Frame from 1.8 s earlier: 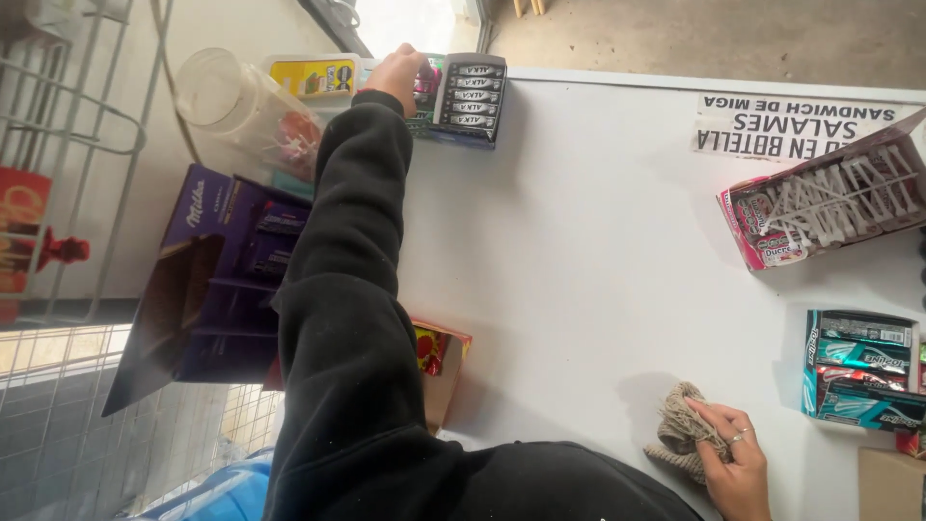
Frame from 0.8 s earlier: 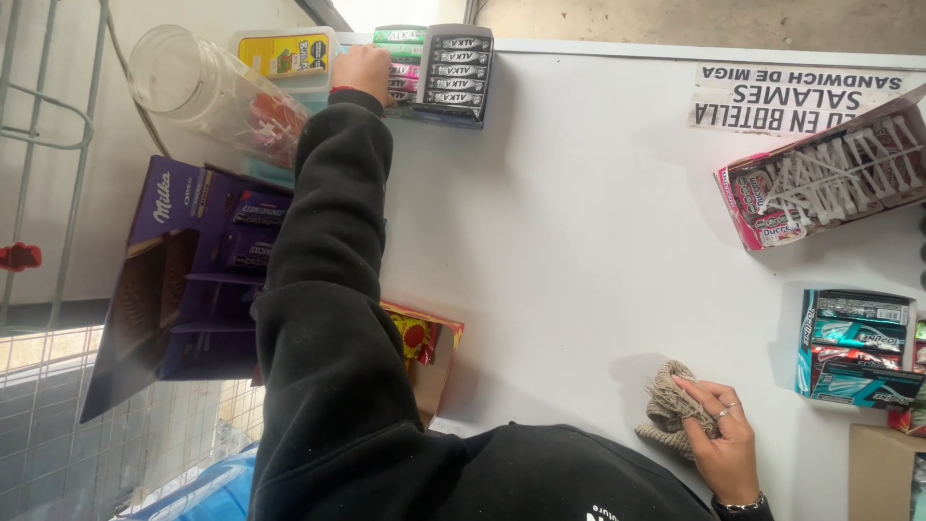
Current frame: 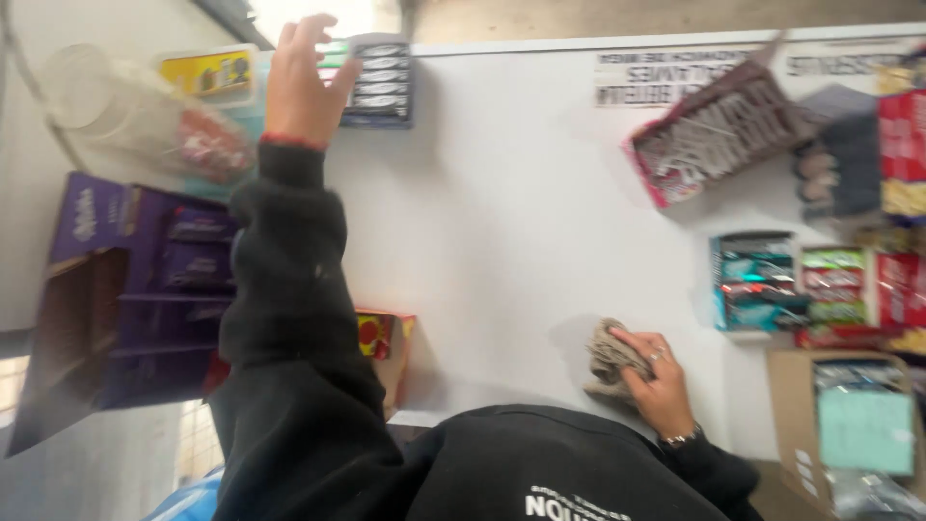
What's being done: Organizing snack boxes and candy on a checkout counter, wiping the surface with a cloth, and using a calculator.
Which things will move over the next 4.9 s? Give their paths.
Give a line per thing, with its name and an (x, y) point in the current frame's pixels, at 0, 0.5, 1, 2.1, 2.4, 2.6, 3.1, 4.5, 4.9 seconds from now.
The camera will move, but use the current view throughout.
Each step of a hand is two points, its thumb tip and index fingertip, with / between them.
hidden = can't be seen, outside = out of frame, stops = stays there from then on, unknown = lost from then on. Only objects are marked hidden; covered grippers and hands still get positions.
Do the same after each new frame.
beige cleaning cloth: (613, 362) (634, 369) (673, 412) (642, 416) (635, 433) (635, 438) (652, 443) (648, 377) (652, 326)
pink Ducrem display box: (712, 133) (712, 133) (712, 133) (562, 295) (541, 262) (540, 258) (544, 308) stops
bunch of white plastic spoons: (715, 142) (715, 142) (715, 142) (715, 142) (570, 250) (573, 249) (608, 279) (616, 380) (628, 379)
left hand: (355, 66)/(340, 30) (630, 343)/(636, 343) (641, 145)/(623, 108) (516, 300)/(497, 290) (557, 280)/(522, 256) (559, 289)/(528, 262) (583, 304)/(559, 282) (617, 400)/(628, 354) (611, 379)/(614, 330)
right hand: (630, 367)/(615, 331) (634, 382)/(646, 348) (681, 413)/(685, 385) (643, 420)/(645, 390) (637, 433)/(638, 402) (638, 439)/(640, 408) (652, 443)/(662, 416) (660, 392)/(652, 358) (661, 335)/(657, 310)

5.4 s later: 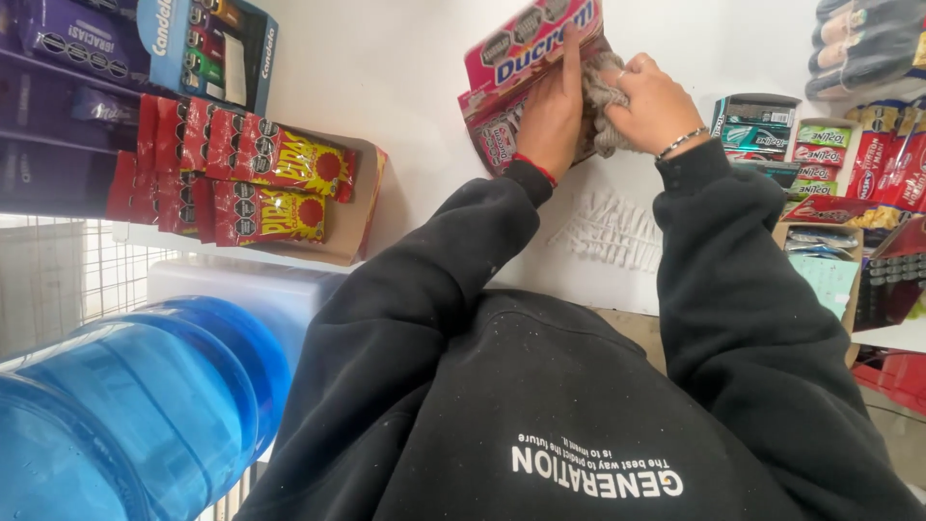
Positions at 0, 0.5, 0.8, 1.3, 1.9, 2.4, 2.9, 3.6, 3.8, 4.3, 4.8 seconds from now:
beige cleaning cloth: (605, 101) (640, 113) (641, 127) (541, 11) (495, 80) (508, 167) (530, 189) (687, 210) (687, 201) (725, 243) (715, 244)
pink Ducrem display box: (532, 94) (540, 87) (541, 100) (552, 85) (556, 79) (558, 87) (553, 93) (561, 95) stops
bunch of white plastic spoons: (612, 234) (612, 234) (612, 234) (612, 234) (612, 234) (612, 234) (612, 234) (612, 234) (612, 234) (614, 250) (592, 117)
left hand: (575, 92)/(574, 36) (617, 137)/(603, 39) (606, 136)/(614, 61) (481, 49)/(501, 42) (472, 47)/(487, 36) (531, 192)/(460, 101) (531, 194)/(467, 107) (525, 194)/(493, 150) (548, 211)/(533, 173) (585, 258)/(583, 212) (574, 136)/(551, 101)
right hand: (613, 103)/(621, 99) (650, 107)/(635, 84) (655, 120)/(637, 105) (552, 52)/(544, 10) (524, 85)/(497, 37) (520, 166)/(503, 146) (552, 186)/(526, 167) (701, 210)/(695, 177) (701, 210)/(692, 177) (739, 256)/(747, 212) (728, 255)/(739, 213)

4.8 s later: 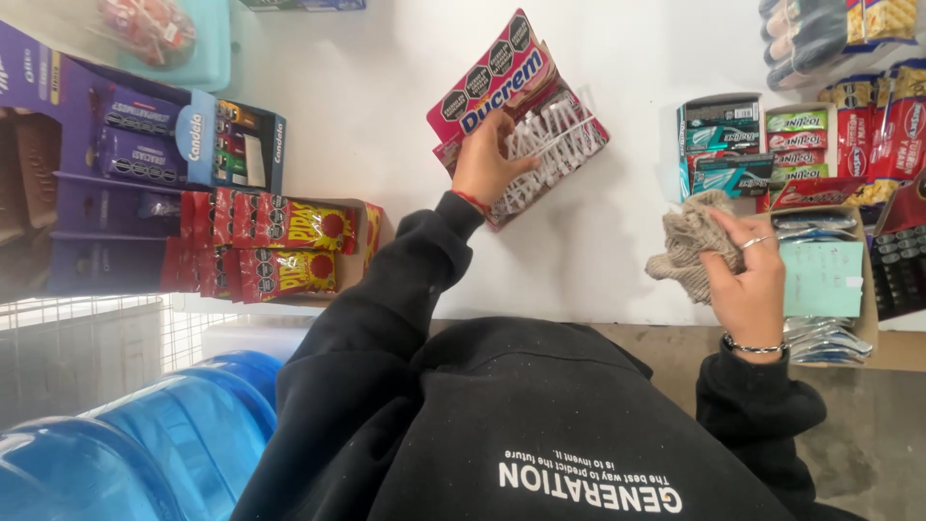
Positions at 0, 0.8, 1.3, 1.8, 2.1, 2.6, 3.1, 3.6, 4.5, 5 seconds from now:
beige cleaning cloth: (693, 243) (570, 178) (570, 187) (569, 202) (572, 239) (616, 272) (620, 289) (620, 289) (614, 273) (619, 274)
pink Ducrem display box: (521, 124) (473, 108) (324, 79) (301, 68) (278, 68) (284, 56) stops
bunch of white plastic spoons: (550, 148) (321, 59) stops
teal Topline gum box: (722, 148) (722, 148) (722, 148) (722, 148) (722, 148) (722, 148) (730, 140) outside outside outside
red and green Topline gum box: (800, 153) (800, 153) (800, 153) (800, 153) (800, 153) (800, 153) (800, 153) (800, 153) (800, 153) (758, 139)
left hand: (540, 166)/(511, 140) (484, 191)/(393, 141) (381, 139)/(280, 151) (356, 113)/(279, 145) (342, 91)/(263, 140) (605, 174)/(598, 122) (694, 196)/(733, 85) (460, 61)/outside (577, 97)/(604, 16) (707, 142)/(719, 143)
right hand: (708, 252)/(709, 210) (574, 166)/(582, 95) (574, 180)/(579, 116) (574, 200)/(572, 175) (583, 239)/(574, 183) (618, 278)/(616, 233) (626, 300)/(630, 257) (627, 303)/(633, 264) (612, 289)/(620, 253) (616, 292)/(629, 254)

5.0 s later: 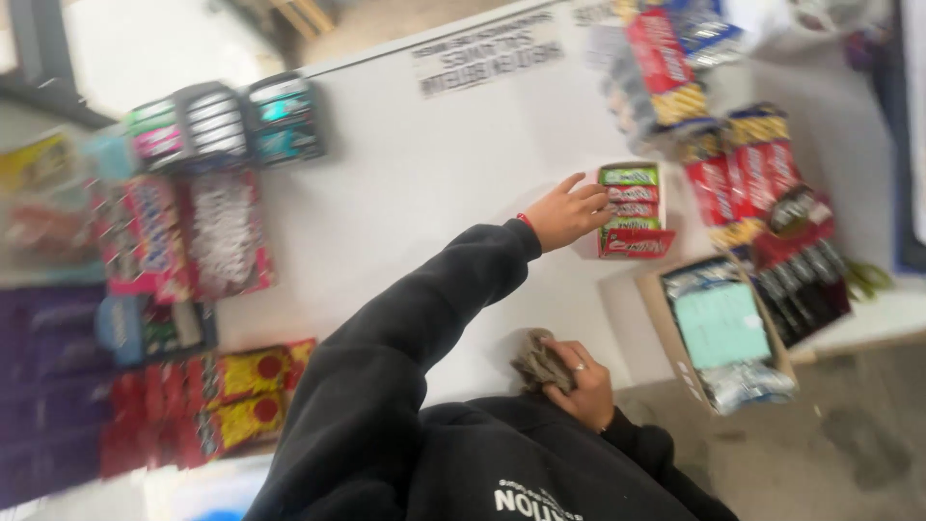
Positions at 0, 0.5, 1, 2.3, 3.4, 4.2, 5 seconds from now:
red and green Topline gum box: (632, 210) (416, 118) (357, 99) (329, 101) stops
clear container with snack packets on top: (663, 65) (663, 65) (663, 65) (670, 58) (589, 74) (448, 63) (438, 35)
left hand: (595, 216)/(604, 215) (380, 129)/(405, 117) (368, 148)/(349, 102) (681, 132)/(622, 40) (590, 161)/(538, 108) (480, 109)/(427, 96) (484, 91)/(409, 77)

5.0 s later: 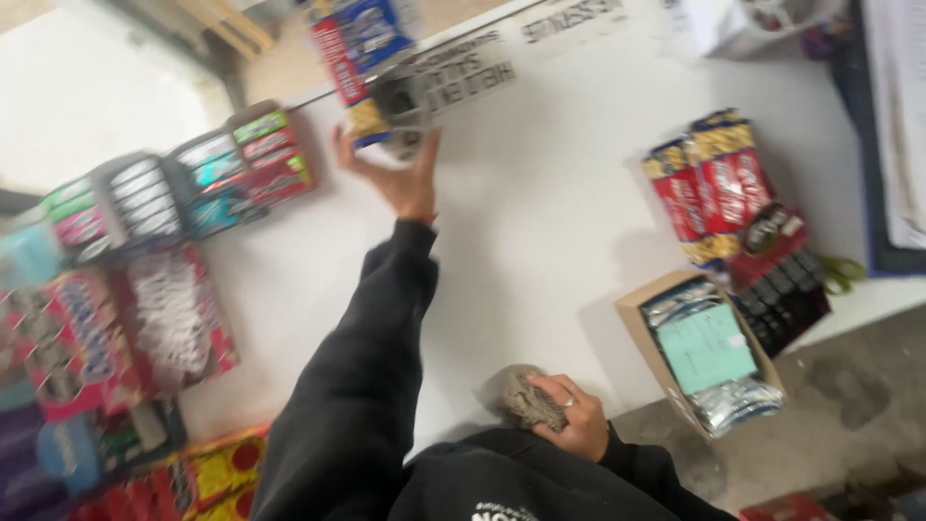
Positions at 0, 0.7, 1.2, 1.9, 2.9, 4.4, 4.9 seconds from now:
beige cleaning cloth: (530, 398) (535, 397) (530, 377) (454, 350) (467, 366) (504, 389) (548, 395)
clear container with snack packets on top: (376, 75) (402, 95) stops
stack of red Misky nougat bars: (735, 171) (745, 164) (493, 307) (453, 290) (312, 134) stops
stack of red Misky nougat bars: (683, 200) (683, 200) (683, 200) (683, 200) (683, 200) (683, 200) (626, 219)
left hand: (435, 131)/(351, 129) (702, 165)/(761, 157) (473, 344)/(430, 273) (436, 337)/(452, 324) (378, 170)/(316, 158) (593, 206)/(611, 192) (563, 257)/(581, 219)
right hand: (534, 414)/(531, 378) (531, 422)/(533, 378) (536, 394)/(543, 355) (475, 363)/(465, 336) (479, 374)/(461, 346) (524, 409)/(497, 385) (552, 422)/(546, 380)

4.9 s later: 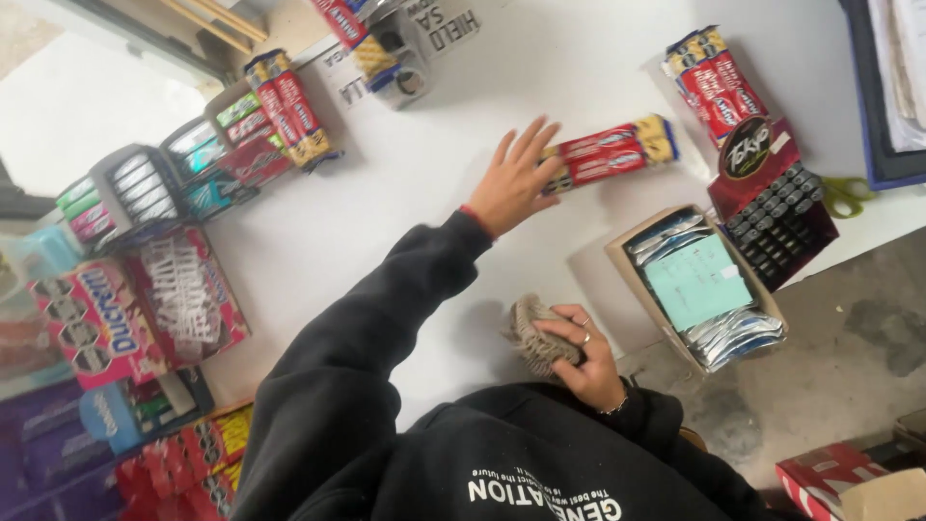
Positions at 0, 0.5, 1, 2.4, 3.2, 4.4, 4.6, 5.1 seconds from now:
beige cleaning cloth: (540, 336) (472, 274) (527, 278) (509, 276) (519, 283) (439, 301) (463, 195) (452, 184)
clear container with snack packets on top: (379, 46) (379, 46) (379, 46) (379, 46) (379, 46) (379, 46) (379, 46) (363, 13)
stack of red Misky nougat bars: (611, 153) (510, 272) (300, 197) (338, 94) stops
stack of red Misky nougat bars: (715, 90) (715, 90) (715, 90) (715, 90) (508, 203) (265, 109) (277, 109) (276, 108)
left hand: (552, 202)/(564, 159) (489, 325)/(444, 266) (353, 241)/(289, 231) (515, 170)/(516, 148) (481, 253)/(467, 191) (326, 128)/(272, 141) (359, 137)/(283, 138) (356, 148)/(284, 134)
right hand: (544, 360)/(538, 322) (507, 285)/(480, 260) (541, 282)/(547, 251) (518, 303)/(511, 270) (518, 304)/(513, 271) (475, 293)/(447, 278) (496, 199)/(471, 179) (357, 109)/(355, 40)

